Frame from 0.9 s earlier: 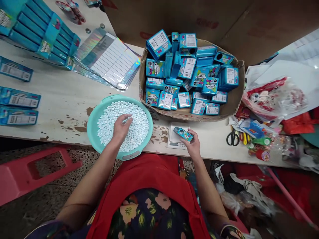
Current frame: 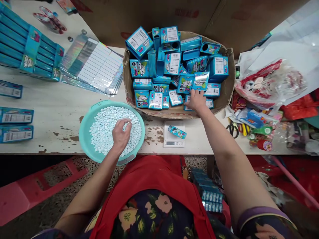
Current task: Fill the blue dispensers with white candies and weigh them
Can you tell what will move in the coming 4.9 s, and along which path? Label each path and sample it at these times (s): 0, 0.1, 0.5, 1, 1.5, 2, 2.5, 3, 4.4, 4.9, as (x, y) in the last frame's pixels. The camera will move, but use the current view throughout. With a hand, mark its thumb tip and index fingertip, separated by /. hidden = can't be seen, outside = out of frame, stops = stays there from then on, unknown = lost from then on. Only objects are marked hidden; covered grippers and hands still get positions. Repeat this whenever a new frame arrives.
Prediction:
blue candy dispenser: (177, 132) (177, 132) (177, 132) (158, 136) (144, 134) (135, 133) (135, 133) (165, 135) (174, 133) (160, 129)
blue candy dispenser: (201, 81) (201, 81) (196, 81) (196, 81) (196, 81) (196, 81) (196, 81) (196, 81) (220, 113) (204, 139)
left hand: (130, 123)/(132, 121) (136, 124)/(139, 122) (138, 125)/(140, 122) (143, 117)/(151, 121) (130, 121)/(134, 122) (126, 129)/(126, 125) (118, 127)/(121, 124) (112, 121)/(112, 117) (163, 131)/(167, 128) (158, 133)/(162, 122)
right hand: (181, 98)/(191, 95) (182, 96)/(191, 94) (178, 138)/(190, 124) (158, 139)/(159, 132) (143, 138)/(145, 130) (132, 138)/(135, 129) (129, 140)/(136, 129) (165, 141)/(168, 134) (229, 118)/(218, 106) (204, 143)/(205, 139)

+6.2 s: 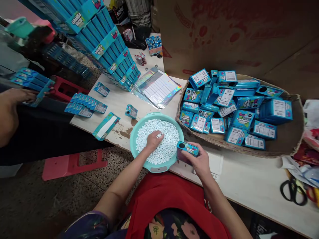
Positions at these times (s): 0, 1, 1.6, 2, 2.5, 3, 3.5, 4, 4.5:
blue candy dispenser: (188, 149) (161, 143) (165, 142) (164, 142) (165, 142) (164, 141) (175, 144) (176, 144) (164, 143)
left hand: (164, 135)/(162, 135) (154, 125)/(153, 128) (151, 121)/(155, 128) (151, 120)/(156, 125) (153, 122)/(156, 127) (163, 102)/(162, 99) (158, 124)/(157, 121) (160, 130)/(159, 135) (151, 126)/(153, 129)
right hand: (183, 151)/(187, 145) (159, 147)/(159, 140) (159, 143)/(161, 137) (160, 144)/(161, 138) (160, 144)/(161, 138) (160, 144)/(162, 138) (170, 147)/(174, 139) (171, 146)/(175, 139) (160, 146)/(162, 140)

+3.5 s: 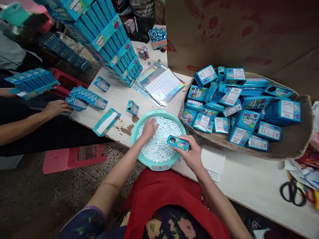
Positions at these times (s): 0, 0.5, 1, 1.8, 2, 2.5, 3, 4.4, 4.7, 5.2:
blue candy dispenser: (178, 143) (178, 143) (166, 141) (166, 140) (166, 139) (166, 139) (178, 147) (220, 159) stops
blue candy dispenser: (239, 136) (239, 136) (239, 136) (239, 136) (239, 136) (239, 136) (239, 136) (254, 139) (275, 147) (269, 187)
left hand: (160, 121)/(159, 118) (162, 128)/(161, 132) (155, 124)/(156, 127) (155, 118)/(157, 126) (157, 119)/(158, 127) (155, 117)/(156, 123) (160, 129)/(160, 130) (159, 122)/(158, 125) (165, 125)/(163, 127) (158, 122)/(157, 127)
right hand: (173, 146)/(177, 138) (174, 145)/(178, 138) (162, 144)/(164, 138) (162, 141)/(164, 135) (162, 141)/(163, 135) (162, 141)/(165, 134) (174, 150)/(178, 143) (247, 135)/(255, 133) (270, 149)/(281, 140) (267, 193)/(269, 179)

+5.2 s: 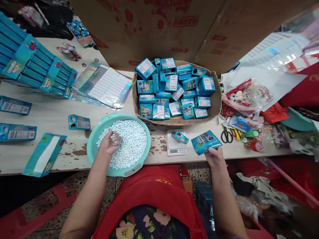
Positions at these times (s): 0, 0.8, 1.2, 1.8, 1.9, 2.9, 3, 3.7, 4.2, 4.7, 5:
blue candy dispenser: (180, 137) (184, 139) (180, 138) (172, 141) (168, 144) (78, 138) (68, 138) stops
blue candy dispenser: (206, 142) (202, 139) (200, 141) (192, 142) (192, 142) (192, 142) (191, 140) (123, 146) (115, 153) (111, 151) (112, 149)
left hand: (115, 128)/(115, 133) (179, 137)/(186, 132) (136, 134)/(136, 132) (148, 143)/(150, 140) (154, 144)/(157, 139) unknown
right hand: (208, 146)/(208, 136) (194, 140)/(208, 139) (193, 145)/(211, 142) (171, 144)/(172, 138) (166, 147)/(166, 140) (197, 144)/(198, 136) (198, 144)/(199, 138) (141, 147)/(146, 138) (127, 152)/(130, 143) (122, 151)/(124, 143) (122, 150)/(123, 142)

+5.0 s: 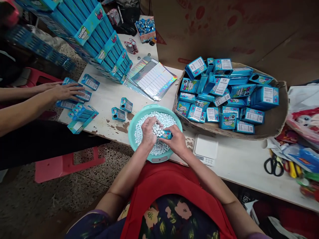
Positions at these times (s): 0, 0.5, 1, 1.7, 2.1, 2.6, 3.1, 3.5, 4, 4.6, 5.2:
blue candy dispenser: (165, 134) (167, 137) (167, 135) (169, 133) (172, 135) (171, 132) (161, 131) (162, 132) (164, 132) (168, 134) (213, 146)
left hand: (157, 118)/(156, 123) (157, 116)/(158, 123) (158, 115)/(159, 122) (160, 115)/(161, 122) (165, 125)/(164, 123) (155, 119)/(154, 124) (151, 115)/(150, 118) (151, 112)/(153, 119) (155, 113)/(155, 118) (158, 113)/(156, 119) (168, 125)/(165, 124)
right hand: (159, 139)/(162, 131) (161, 139)/(164, 131) (160, 138)/(164, 131) (162, 138)/(166, 129) (168, 141)/(172, 131) (167, 138)/(171, 129) (156, 137)/(160, 128) (156, 136)/(160, 126) (159, 136)/(162, 126) (164, 140)/(168, 130) (210, 147)/(216, 143)

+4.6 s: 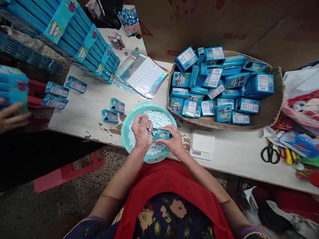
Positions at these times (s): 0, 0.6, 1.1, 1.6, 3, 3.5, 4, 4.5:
blue candy dispenser: (160, 134) (208, 141) (210, 143) stops
blue candy dispenser: (223, 113) (223, 113) (223, 113) (232, 110) (252, 159) (250, 157) (247, 156) (250, 158)
left hand: (146, 114)/(146, 120) (162, 123)/(160, 122) (164, 128)/(161, 121) (161, 126)/(158, 120) (212, 138)/(215, 141) (206, 133)/(206, 134) (172, 130)/(171, 131) (213, 138)/(216, 140)
right hand: (156, 141)/(160, 130) (206, 143)/(211, 139) (227, 116)/(237, 109) (229, 111)/(242, 102) (247, 156)/(267, 160) (245, 155)/(265, 158) (242, 154)/(262, 157) (245, 156)/(265, 160)

